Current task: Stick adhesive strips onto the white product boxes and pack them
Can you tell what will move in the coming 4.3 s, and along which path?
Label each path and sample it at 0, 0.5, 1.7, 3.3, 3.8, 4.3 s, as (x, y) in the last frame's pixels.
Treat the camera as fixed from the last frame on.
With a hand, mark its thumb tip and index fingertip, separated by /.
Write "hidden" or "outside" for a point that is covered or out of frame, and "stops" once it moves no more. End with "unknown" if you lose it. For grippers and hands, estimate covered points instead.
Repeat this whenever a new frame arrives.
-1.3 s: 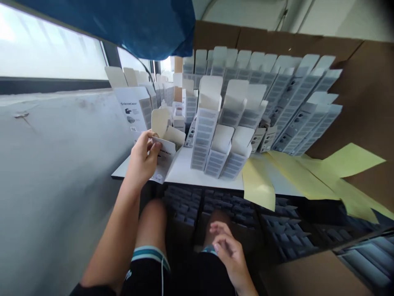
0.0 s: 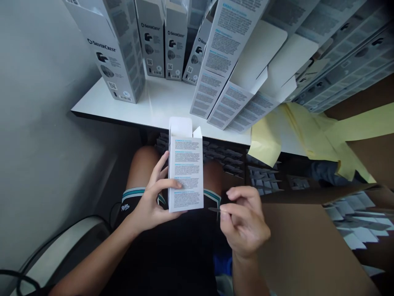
white product box: (186, 171) (186, 169) (184, 170) (273, 180) (299, 171) outside
right hand: (221, 207)/(216, 211) (196, 212)/(193, 216) (190, 208)/(184, 208) (259, 246)/(272, 177) (288, 207)/(304, 168) (339, 151)/(361, 135)

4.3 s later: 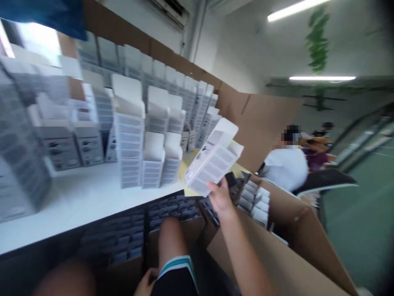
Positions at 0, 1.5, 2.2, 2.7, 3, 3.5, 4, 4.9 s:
white product box: (212, 163) (158, 133) (159, 137) (157, 137) (158, 137) (159, 136) (160, 133) (143, 175)
right hand: (204, 182)/(210, 169) (154, 152)/(160, 136) (152, 159)/(163, 132) (150, 158)/(158, 137) (150, 156)/(158, 139) (151, 156)/(160, 137) (151, 156)/(165, 131) (155, 187)/(160, 168)

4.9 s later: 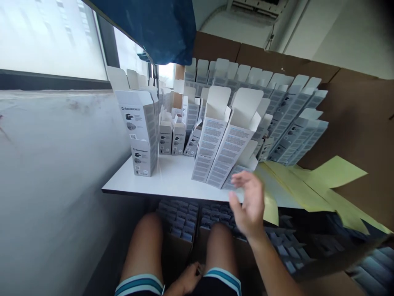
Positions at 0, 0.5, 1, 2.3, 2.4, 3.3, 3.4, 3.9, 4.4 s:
yellow adhesive backing sheet: (270, 207) (262, 195) (261, 238) outside outside (197, 294) (197, 294) (195, 292) (198, 295)
left hand: (203, 278)/(205, 272) (209, 278)/(207, 276) (229, 251)/(231, 246) outside outside outside outside (196, 295)/outside outside
right hand: (232, 190)/(242, 173) (257, 214)/(252, 195) (268, 289)/(250, 263) outside/(223, 285) outside/(210, 292) (204, 295)/outside outside outside outside

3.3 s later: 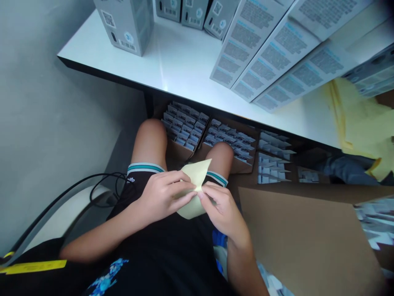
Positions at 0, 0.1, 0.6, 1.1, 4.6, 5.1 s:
white product box: (195, 12) (195, 12) (195, 12) (195, 12) outside outside
yellow adhesive backing sheet: (193, 189) (193, 189) (191, 187) (193, 189) (291, 119) (291, 119)
left hand: (194, 193)/(196, 190) (194, 193)/(195, 192) (192, 189)/(192, 189) (191, 189)/(192, 190) outside outside

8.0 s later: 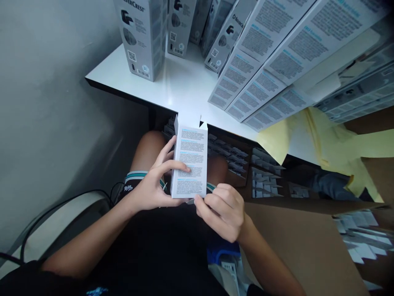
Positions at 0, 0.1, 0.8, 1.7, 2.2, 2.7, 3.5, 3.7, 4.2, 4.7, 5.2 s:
white product box: (190, 160) (189, 161) (192, 162) (305, 168) outside outside (390, 30) (387, 29) stops
white product box: (180, 26) (180, 26) (180, 26) (180, 26) (180, 26) (180, 26) (180, 26) (180, 26) (180, 26) (178, 14) (186, 10)
left hand: (187, 198)/(190, 174) (186, 197)/(188, 174) (187, 199)/(189, 175) (201, 186)/(207, 161) unknown
right hand: (198, 202)/(194, 203) (197, 201)/(192, 202) (194, 198)/(190, 197) (272, 198)/(276, 165) outside (364, 64)/outside (318, 80)/(375, 47) (314, 83)/(376, 50) (272, 157)/(291, 152) (207, 178)/(207, 170) (207, 187)/(205, 182)

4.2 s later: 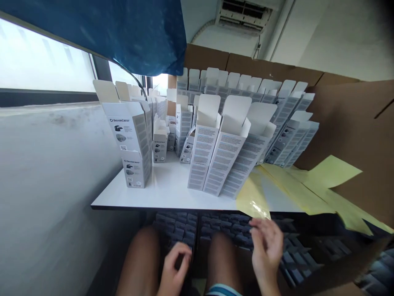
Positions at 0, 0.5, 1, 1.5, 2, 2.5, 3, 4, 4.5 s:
white product box: (160, 146) (160, 144) (164, 144) (174, 170) stops
yellow adhesive backing sheet: (253, 198) (253, 198) (253, 198) (253, 198) (265, 235) (243, 278) outside outside (276, 248)
left hand: (188, 252)/(191, 256) (180, 139)/(171, 128) (182, 140)/(177, 140) (182, 164)/(187, 161) (246, 260)/(243, 260) (235, 288)/(232, 276) outside outside (185, 289)/outside
right hand: (253, 227)/(263, 216) (210, 279)/(206, 266) (219, 294)/(213, 287) (252, 217)/(251, 199) (286, 287)/(265, 265) outside outside outside (310, 261)/(315, 281)

